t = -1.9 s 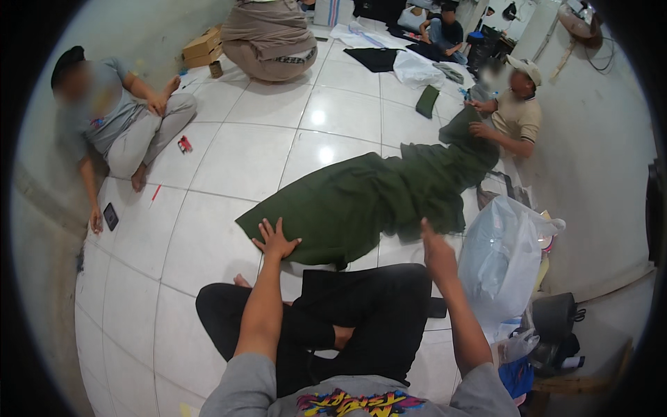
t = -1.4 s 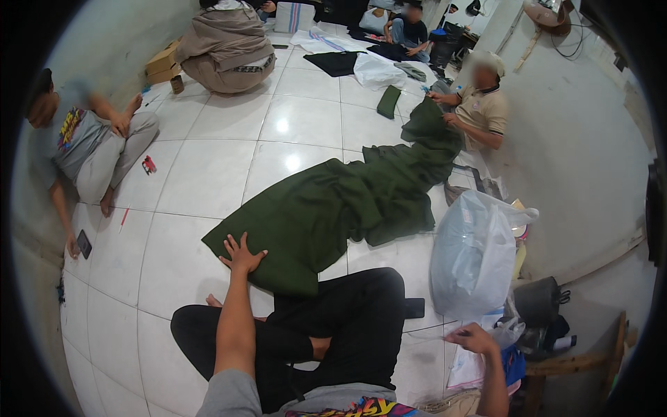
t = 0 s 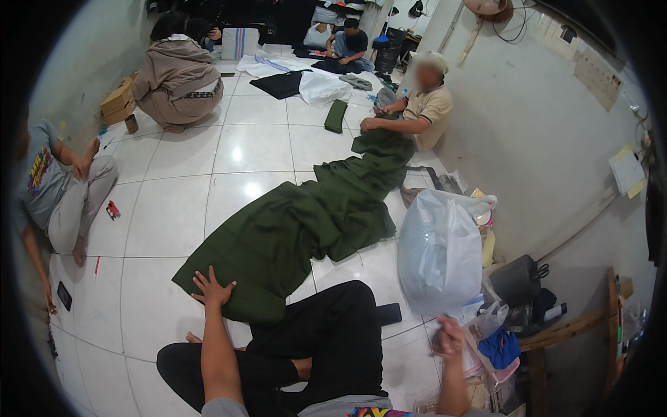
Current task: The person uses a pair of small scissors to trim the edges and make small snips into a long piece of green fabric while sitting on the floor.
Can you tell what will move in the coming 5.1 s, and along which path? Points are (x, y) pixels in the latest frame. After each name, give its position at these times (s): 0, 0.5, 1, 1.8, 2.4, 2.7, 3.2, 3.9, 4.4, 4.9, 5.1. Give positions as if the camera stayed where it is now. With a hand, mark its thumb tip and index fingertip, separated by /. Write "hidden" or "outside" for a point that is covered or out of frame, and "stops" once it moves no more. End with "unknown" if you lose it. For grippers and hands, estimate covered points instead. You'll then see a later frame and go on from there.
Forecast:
small thread scissors: (381, 328) (376, 326) (384, 346) (398, 379) (343, 340) (409, 362) (398, 361) (383, 361) (403, 355) (420, 349) hidden
left hand: (235, 286)/(207, 268) (232, 283)/(205, 266) (231, 280)/(206, 265) (231, 283)/(206, 267) (221, 274)/(197, 261) (222, 275)/(197, 261) (219, 270)/(193, 258) unknown
right hand: (442, 324)/(429, 317) (374, 319)/(365, 327) (306, 277)/(299, 265) (408, 379)/(394, 384) (343, 341)/(339, 335) (399, 369)/(396, 371) (317, 336)/(300, 327) (373, 366)/(370, 367) (350, 330)/(333, 319) (409, 354)/(414, 358) (457, 373)/(463, 378)

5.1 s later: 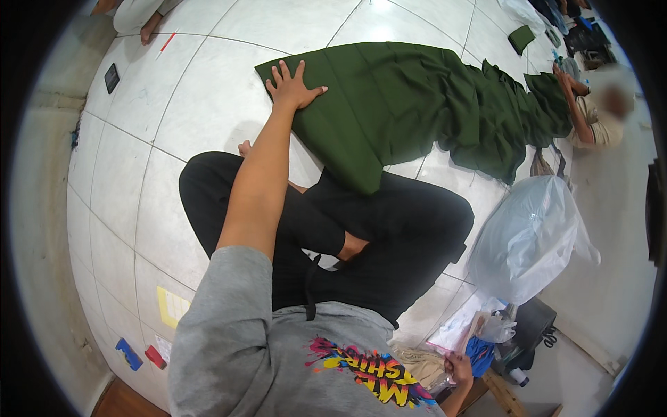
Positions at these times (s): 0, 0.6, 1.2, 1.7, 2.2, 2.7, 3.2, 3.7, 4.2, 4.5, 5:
narrow green fabric strip: hidden (273, 124) (225, 111) (207, 139) stops
small thread scissors: hidden hidden hidden (484, 276) (461, 285) hidden hidden hidden hidden hidden hidden
right hand: (448, 355)/(447, 363) (442, 320)/(443, 317) (444, 296)/(443, 292) (475, 270)/(474, 276) (471, 279)/(448, 276) (489, 280)/(482, 273) (468, 337)/(471, 338) (485, 299)/(478, 312) (494, 226)/(497, 217) (433, 127)/(454, 109) (435, 104)/(461, 92)

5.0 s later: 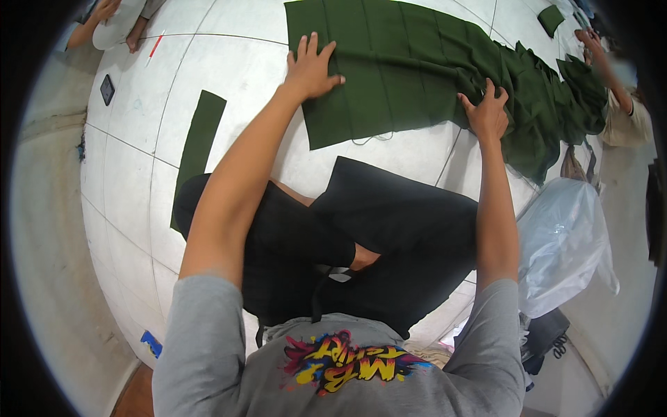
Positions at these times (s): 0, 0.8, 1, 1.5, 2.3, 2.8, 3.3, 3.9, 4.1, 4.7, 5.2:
long green fabric: (438, 75) (449, 87) stops
small thread scissors: hidden (367, 143) (363, 144) (379, 144) (361, 145) (392, 147) (414, 156) (414, 165) (432, 152) (406, 143) (422, 150)
left hand: (344, 84)/(330, 41) (346, 147)/(349, 151) (350, 149)/(355, 158) (360, 148)/(362, 151) (361, 152)/(362, 155) (380, 164)/(382, 168) (391, 128)/(395, 138) (399, 126)/(401, 130) (402, 134)/(403, 138) (399, 145)/(405, 146) (409, 151)/(419, 154)
right hand: (460, 94)/(491, 80) (372, 147)/(372, 141) (370, 145)/(371, 140) (380, 144)/(377, 133) (360, 141)/(370, 145) (390, 154)/(389, 147) (404, 171)/(404, 170) (406, 181)/(409, 184) (420, 162)/(415, 161) (403, 139)/(411, 140) (418, 160)/(412, 147)

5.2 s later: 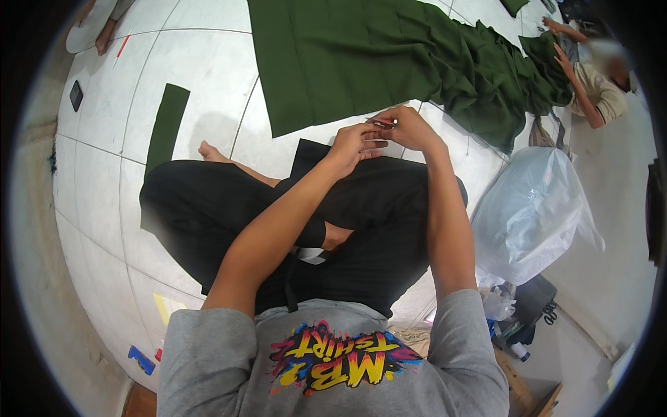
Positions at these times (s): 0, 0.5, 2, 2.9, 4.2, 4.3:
long green fabric: (403, 52) (403, 52) (403, 52) (417, 63) stops
small thread scissors: (382, 123) (441, 138) (406, 114) (421, 106) (394, 122) (398, 123)
left hand: (370, 125)/(380, 128) (375, 126)/(371, 126) (405, 116)/(408, 119) (283, 108)/(272, 74) (390, 124)/(391, 127) (389, 124)/(391, 126)
right hand: (379, 133)/(372, 121) (439, 143)/(436, 146) (403, 109)/(410, 110) (415, 115)/(419, 114) (395, 117)/(399, 126) (397, 117)/(400, 127)

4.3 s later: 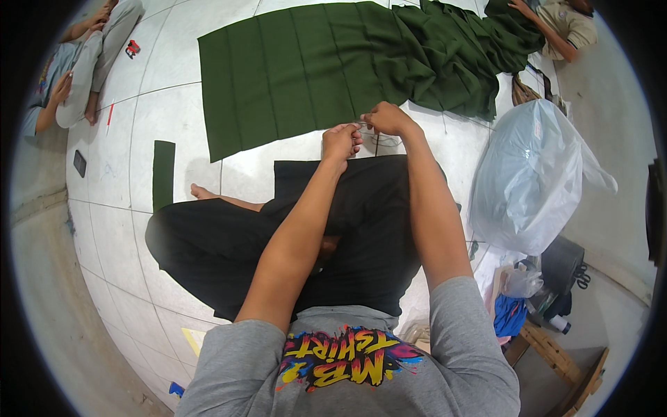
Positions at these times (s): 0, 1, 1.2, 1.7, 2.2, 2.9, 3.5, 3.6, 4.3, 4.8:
long green fabric: (361, 60) (372, 57) (370, 64) (367, 69) (352, 70) (348, 56) (353, 51) (352, 53) (337, 57) (334, 61)
small thread scissors: (366, 123) hidden hidden hidden hidden hidden (309, 130) (307, 134) (311, 120) (293, 144)
left hand: (357, 126)/(359, 128) (272, 159)/(244, 125) (270, 161)/(247, 136) (261, 167)/(249, 148) (233, 130)/(213, 100) (278, 117)/(258, 72) (260, 132)/(257, 135) (260, 131)/(259, 131) (274, 127)/(276, 128) (271, 131)/(276, 132)
right hand: (362, 117)/(370, 126) (416, 133)/(414, 116) (410, 129)/(411, 107) (408, 119)/(410, 102) (376, 91)/(391, 67) (365, 57)/(394, 33) (289, 130)/(291, 142) (288, 131)/(288, 147) (302, 121)/(297, 133) (291, 132)/(286, 144)

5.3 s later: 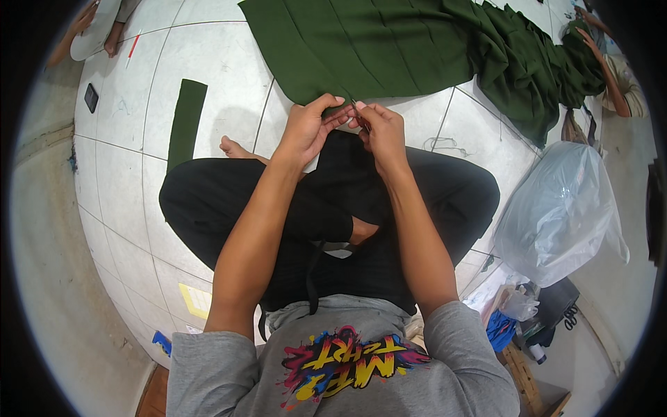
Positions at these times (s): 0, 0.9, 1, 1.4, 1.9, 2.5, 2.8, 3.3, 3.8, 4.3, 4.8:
small thread scissors: (360, 117) (377, 105) (378, 104) (394, 105) (408, 100) (393, 118) (391, 116) (387, 113) (388, 114) (391, 117) (409, 99)
left hand: (336, 98)/(340, 99) (335, 99)/(338, 99) (335, 100)/(338, 100) (329, 99)/(328, 98) (373, 93)/(379, 99) (374, 102)/(381, 104) stops
right hand: (359, 102)/(353, 114) (364, 104)/(361, 118) (361, 102)/(360, 113) (376, 94)/(374, 104) (394, 97)/(391, 102) (399, 108)/(390, 122) (394, 105)/(390, 117) (392, 104)/(389, 116) (391, 105)/(388, 115) (395, 104)/(391, 116) (394, 95)/(390, 108)

